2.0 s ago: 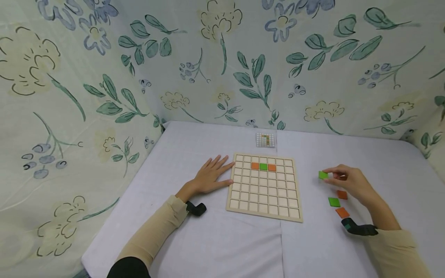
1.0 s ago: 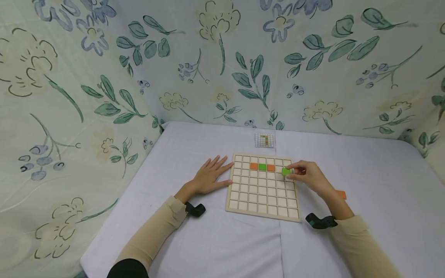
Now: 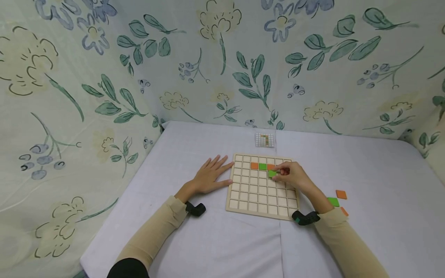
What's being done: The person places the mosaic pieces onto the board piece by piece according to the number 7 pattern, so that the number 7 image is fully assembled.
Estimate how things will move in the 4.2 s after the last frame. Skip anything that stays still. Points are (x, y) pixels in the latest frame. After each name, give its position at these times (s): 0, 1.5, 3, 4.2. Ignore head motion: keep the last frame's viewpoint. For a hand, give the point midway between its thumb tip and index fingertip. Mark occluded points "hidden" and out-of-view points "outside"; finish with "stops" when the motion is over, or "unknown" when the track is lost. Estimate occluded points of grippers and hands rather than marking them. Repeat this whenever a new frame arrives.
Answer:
right hand: (277, 175) (283, 170) (347, 187) (348, 196)

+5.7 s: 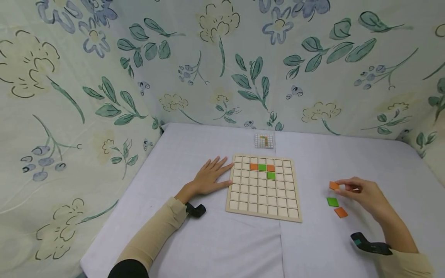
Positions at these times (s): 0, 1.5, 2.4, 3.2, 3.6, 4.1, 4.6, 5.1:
orange square mosaic tile: (334, 185) (284, 180) (272, 182) stops
right hand: (341, 189) (289, 180) (278, 183) (277, 184) (279, 182) (294, 179) (323, 183) (337, 197)

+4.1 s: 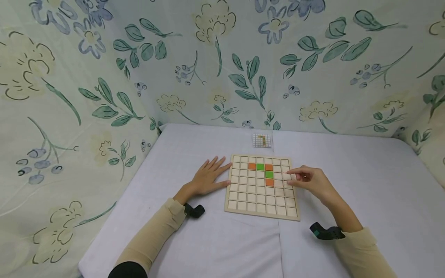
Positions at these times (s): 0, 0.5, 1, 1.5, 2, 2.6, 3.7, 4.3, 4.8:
green square mosaic tile: (330, 200) (330, 200) (330, 200) (330, 200) (330, 199) (331, 199) (323, 191) (301, 187) (282, 187)
right hand: (292, 178) (320, 182) (334, 195) (335, 202) (335, 201) (335, 202) (328, 194) (305, 189) (285, 189)

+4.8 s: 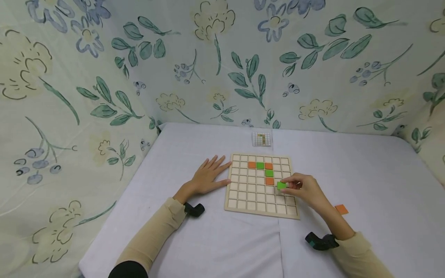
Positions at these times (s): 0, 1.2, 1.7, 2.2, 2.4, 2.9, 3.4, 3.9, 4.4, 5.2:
green square mosaic tile: (282, 185) (271, 189) stops
right hand: (285, 188) (274, 190) (274, 191) (279, 189) (287, 188) (310, 190) (330, 193) (343, 199) (347, 206) (346, 211)

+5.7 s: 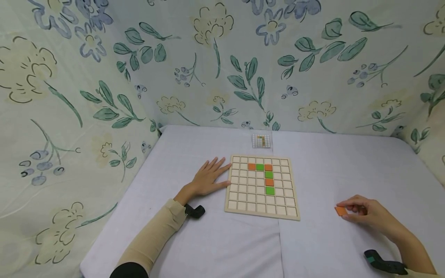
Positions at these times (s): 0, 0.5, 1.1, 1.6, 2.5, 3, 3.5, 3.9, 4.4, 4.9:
orange square mosaic tile: (341, 211) (340, 209) (334, 200) (322, 195) (300, 192) (287, 192) (277, 194) (272, 197) stops
right hand: (346, 212) (345, 212) (340, 204) (328, 198) (304, 194) (290, 194) (280, 197) (275, 199) stops

